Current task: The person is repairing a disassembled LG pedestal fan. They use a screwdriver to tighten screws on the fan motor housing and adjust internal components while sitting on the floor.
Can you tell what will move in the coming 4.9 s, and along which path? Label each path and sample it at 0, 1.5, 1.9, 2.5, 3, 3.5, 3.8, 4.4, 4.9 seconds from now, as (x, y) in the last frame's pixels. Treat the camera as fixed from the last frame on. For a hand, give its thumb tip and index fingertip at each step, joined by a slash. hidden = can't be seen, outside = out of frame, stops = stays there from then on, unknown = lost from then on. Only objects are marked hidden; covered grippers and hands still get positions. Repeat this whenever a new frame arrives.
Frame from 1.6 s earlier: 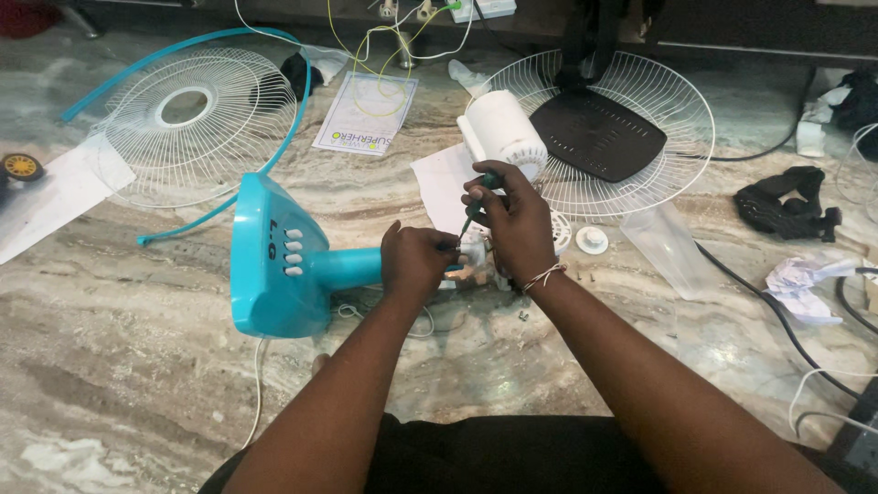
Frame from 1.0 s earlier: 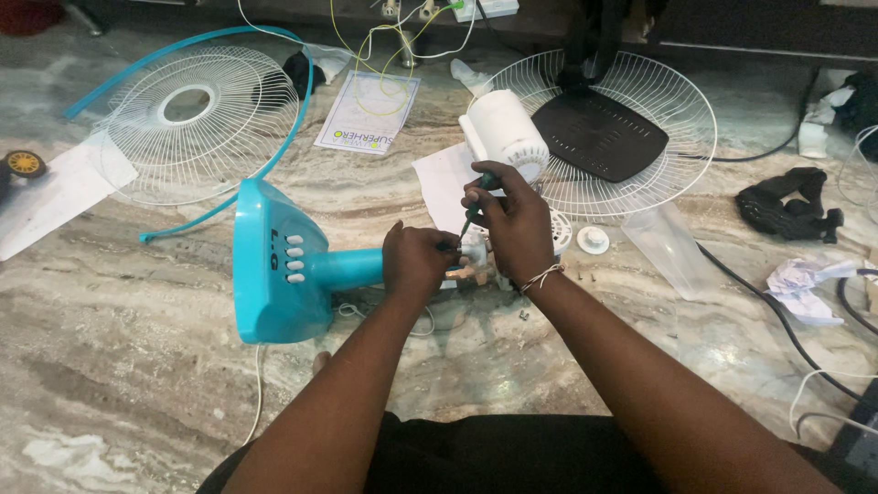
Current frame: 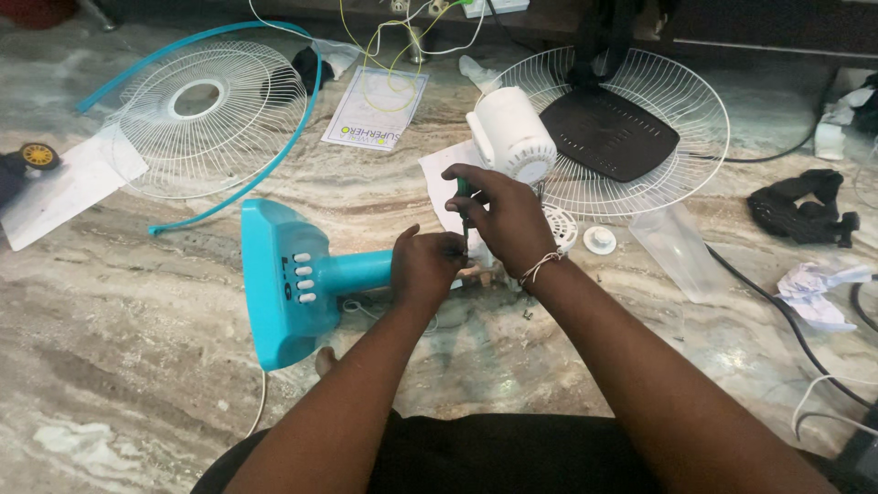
turquoise LG fan body with white motor housing: (359, 272) (367, 275) (378, 266) (384, 266) (388, 262) (394, 253) (394, 257) (397, 251) (399, 244)
green-handled screwdriver: (464, 209) (516, 288) stops
left hand: (464, 257)/(465, 251) (470, 263)/(462, 253) (480, 255)/(479, 248) (488, 258)/(484, 247) (504, 254)/(498, 241) (509, 287)/(497, 279) (508, 309)/(514, 292) (509, 278)/(503, 277) (527, 271)/(525, 260)
right hand: (450, 208)/(447, 177) (538, 208)/(571, 168) (558, 214)/(553, 212) (572, 216)/(562, 218) (590, 212)/(579, 221) (599, 205)/(587, 214) (595, 208)/(583, 214) (589, 201)/(578, 209) (589, 202)/(579, 208)

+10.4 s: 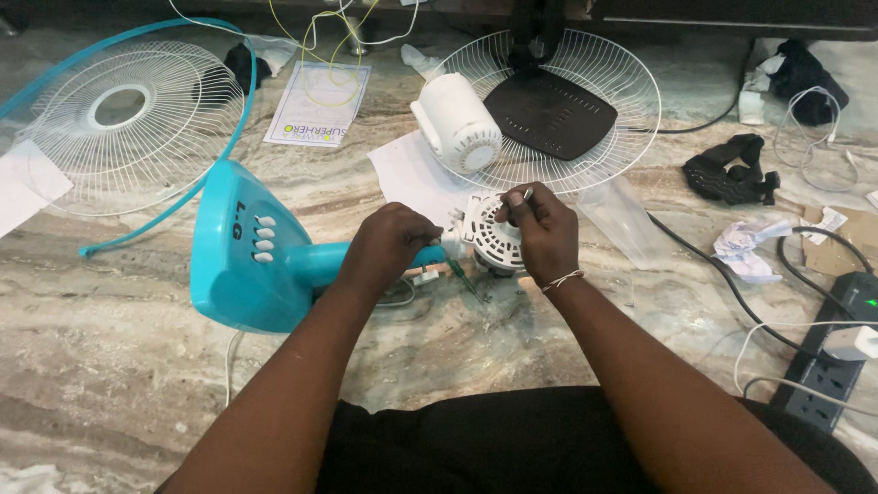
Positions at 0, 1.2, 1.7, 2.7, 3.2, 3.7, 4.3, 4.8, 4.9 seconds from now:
left hand: (429, 242)/(438, 232) (435, 239)/(439, 225) (431, 242)/(434, 228) (432, 241)/(430, 230) (440, 239)/(438, 231) (475, 301)/(473, 292) (450, 255)/(472, 254) (462, 256)/(481, 247) (468, 255)/(474, 243)
right hand: (512, 195)/(504, 201) (514, 189)/(506, 195) (507, 196)/(498, 205) (508, 205)/(497, 216) (504, 203)/(494, 213) (505, 200)/(496, 208) (495, 221)/(487, 219) (493, 237)/(480, 204) (491, 246)/(482, 203)

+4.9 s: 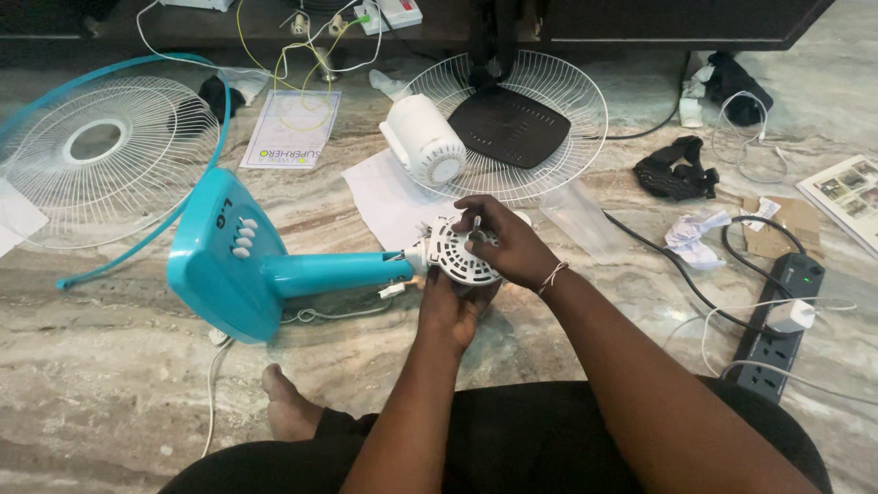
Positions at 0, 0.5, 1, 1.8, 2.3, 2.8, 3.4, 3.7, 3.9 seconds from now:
left hand: (447, 259)/(452, 247) (447, 265)/(454, 254) (414, 253)/(455, 248) (429, 249)/(450, 253) (452, 255)/(455, 251) (463, 262)/(456, 254) stops
right hand: (467, 248)/(457, 208) (478, 275)/(474, 216) (463, 285)/(469, 234) (465, 301)/(458, 215) (466, 301)/(460, 212) (468, 300)/(461, 205) (473, 304)/(479, 204) (476, 303)/(476, 208) (479, 304)/(477, 211)

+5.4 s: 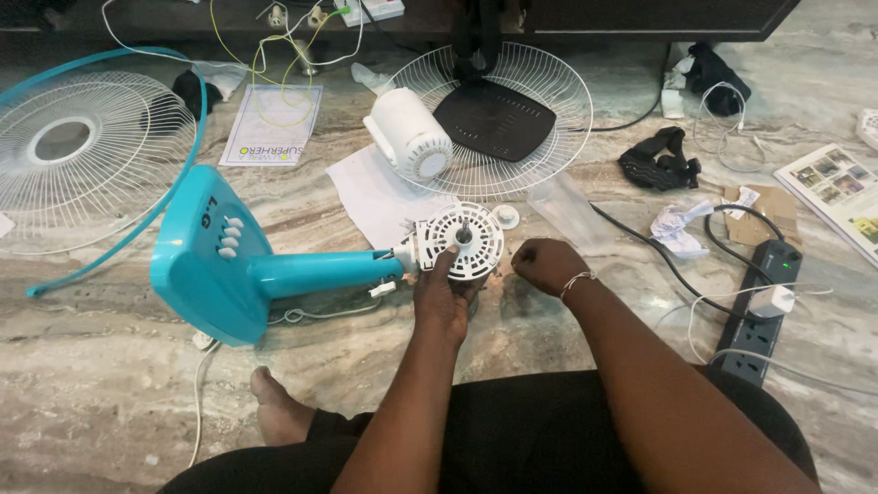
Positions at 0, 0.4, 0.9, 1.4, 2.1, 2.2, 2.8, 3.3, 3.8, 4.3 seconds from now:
right hand: (518, 264)/(520, 263) (484, 275)/(498, 273) (483, 278)/(491, 273) (506, 231)/(505, 230) (468, 250)/(472, 247) (470, 250)/(476, 248) (469, 252)/(474, 250) (470, 258)/(471, 248) (468, 251)/(475, 249) (471, 259)/(479, 249)

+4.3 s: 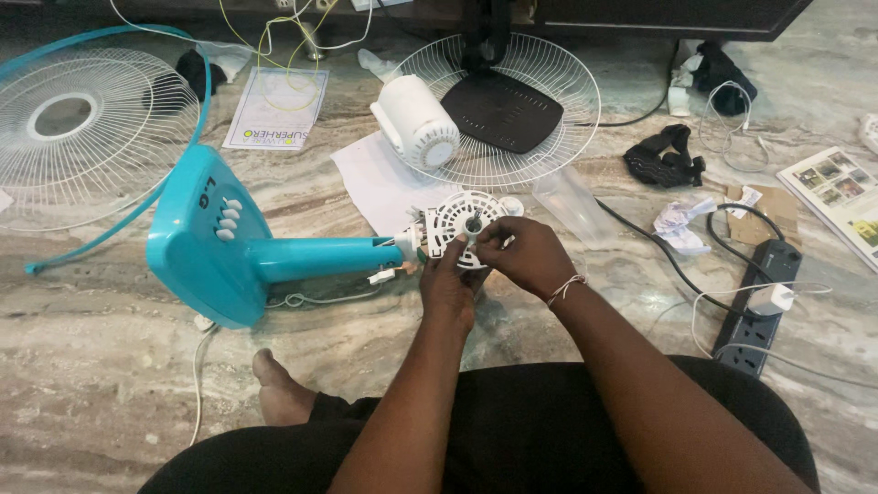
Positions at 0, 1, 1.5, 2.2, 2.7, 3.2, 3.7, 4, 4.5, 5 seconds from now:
green-handled screwdriver: hidden hidden hidden hidden hidden hidden hidden (523, 245) (504, 192) (502, 190)
right hand: (480, 252)/(488, 243) (485, 236)/(488, 234) (586, 277)/(594, 286) (457, 355)/(442, 318) (446, 337)/(432, 312) (448, 335)/(437, 312) (485, 358)/(479, 353) (522, 257)/(520, 243) (492, 204)/(500, 161) (490, 203)/(499, 159)

